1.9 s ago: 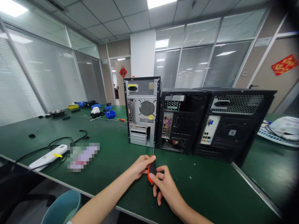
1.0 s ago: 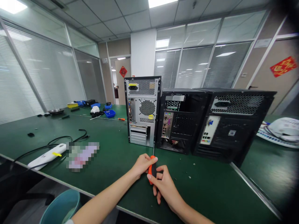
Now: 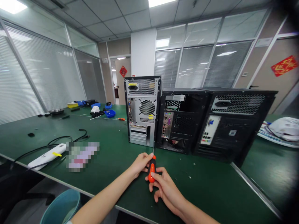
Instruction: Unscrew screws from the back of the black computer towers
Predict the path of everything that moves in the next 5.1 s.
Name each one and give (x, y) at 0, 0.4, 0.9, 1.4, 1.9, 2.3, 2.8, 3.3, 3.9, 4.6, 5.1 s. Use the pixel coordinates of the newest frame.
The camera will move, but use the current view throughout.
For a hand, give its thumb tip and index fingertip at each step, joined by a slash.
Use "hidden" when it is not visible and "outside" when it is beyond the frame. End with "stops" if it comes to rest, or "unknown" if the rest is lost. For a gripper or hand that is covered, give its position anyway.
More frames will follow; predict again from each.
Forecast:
left hand: (154, 153)/(152, 160) (154, 152)/(153, 161) (155, 152)/(159, 165) (153, 155)/(160, 163) (152, 156)/(158, 162) (152, 156)/(157, 161) (153, 155)/(157, 160) (152, 155)/(156, 161) (153, 154)/(155, 161) (155, 155)/(155, 161) (157, 155)/(153, 163)
right hand: (151, 170)/(156, 171) (152, 171)/(155, 171) (153, 171)/(154, 169) (154, 172)/(152, 168) (154, 173)/(152, 168) (153, 172)/(150, 171) (154, 169)/(155, 174) (155, 169)/(158, 173) (153, 171)/(159, 170) (151, 172)/(158, 170) (149, 176)/(155, 169)

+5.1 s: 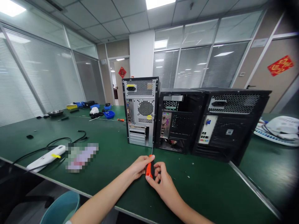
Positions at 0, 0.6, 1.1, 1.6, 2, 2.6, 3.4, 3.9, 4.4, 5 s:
left hand: (155, 155)/(152, 164) (156, 156)/(151, 163) (155, 155)/(151, 162) (154, 154)/(151, 161) (154, 154)/(152, 161) (153, 153)/(153, 161) (152, 153)/(155, 160) stops
right hand: (147, 176)/(153, 169) (148, 179)/(155, 172) (148, 175)/(154, 171) (149, 172)/(157, 171) (149, 171)/(157, 171) (151, 170)/(156, 170) (153, 172)/(155, 171) (153, 172)/(155, 170) (153, 173)/(153, 168) (153, 174)/(150, 168)

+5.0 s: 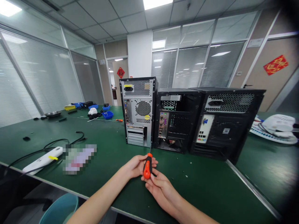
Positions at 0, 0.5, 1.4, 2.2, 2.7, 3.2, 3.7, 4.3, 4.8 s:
left hand: (148, 156)/(154, 159) (149, 157)/(154, 160) (150, 156)/(153, 160) (153, 156)/(149, 160) (154, 156)/(149, 161) (155, 157)/(148, 160) (152, 154)/(149, 160) (153, 158)/(154, 161) (152, 156)/(153, 161)
right hand: (150, 175)/(147, 168) (154, 168)/(149, 172) (150, 176)/(153, 169) (148, 181)/(151, 169) (147, 181)/(150, 168) (147, 181)/(151, 172) (148, 179)/(152, 175) (150, 177)/(155, 173) (149, 177)/(155, 173)

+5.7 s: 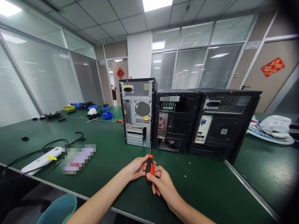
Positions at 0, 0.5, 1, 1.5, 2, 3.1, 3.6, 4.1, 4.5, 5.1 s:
right hand: (146, 172)/(153, 173) (147, 171)/(150, 173) (147, 171)/(147, 173) (148, 171)/(151, 170) (150, 172)/(154, 168) (148, 173)/(152, 167) (146, 175)/(151, 167) (145, 175)/(152, 168) (144, 172)/(153, 170) (145, 171)/(154, 171)

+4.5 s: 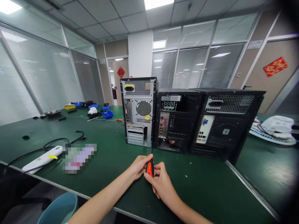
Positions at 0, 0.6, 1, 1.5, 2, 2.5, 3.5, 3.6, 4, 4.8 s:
orange and black screwdriver: (150, 164) (150, 164) (150, 164) (150, 164) (150, 163) (149, 164) (149, 163) (149, 164) (149, 165) (148, 176)
left hand: (153, 154)/(153, 162) (153, 153)/(152, 162) (154, 153)/(151, 162) (153, 153)/(151, 161) (153, 152)/(153, 161) (152, 153)/(151, 161) (153, 153)/(152, 162) (153, 152)/(152, 163) (150, 151)/(149, 159) (146, 141)/(144, 124)
right hand: (145, 172)/(155, 170) (147, 171)/(155, 171) (147, 170)/(155, 171) (148, 170)/(154, 170) (148, 169)/(153, 170) (146, 169)/(151, 170) (147, 170)/(149, 169) (147, 170)/(149, 168) (149, 166)/(149, 169) (146, 193)/(145, 177)

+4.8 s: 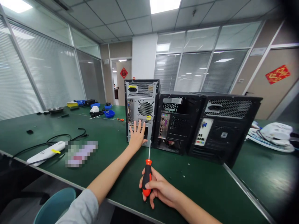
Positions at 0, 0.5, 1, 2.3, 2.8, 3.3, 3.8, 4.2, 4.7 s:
orange and black screwdriver: (148, 172) (148, 173) (147, 174) (149, 172) (146, 142) (150, 132) (151, 132) stops
black computer tower with silver back panel: (142, 113) (142, 113) (141, 113) (141, 110) (142, 110) (141, 109) stops
left hand: (147, 141)/(145, 123) (150, 139)/(146, 123) (150, 139)/(146, 123) (151, 133)/(147, 119) (149, 130)/(147, 118) (147, 126)/(146, 116) (149, 127)/(147, 115) (150, 127)/(147, 114) (149, 125)/(146, 112)
right hand: (145, 187)/(145, 173) (148, 188)/(146, 174) (147, 190)/(145, 174) (149, 187)/(146, 173) (154, 148)/(150, 140) (156, 133)/(154, 129) (158, 134)/(155, 129) stops

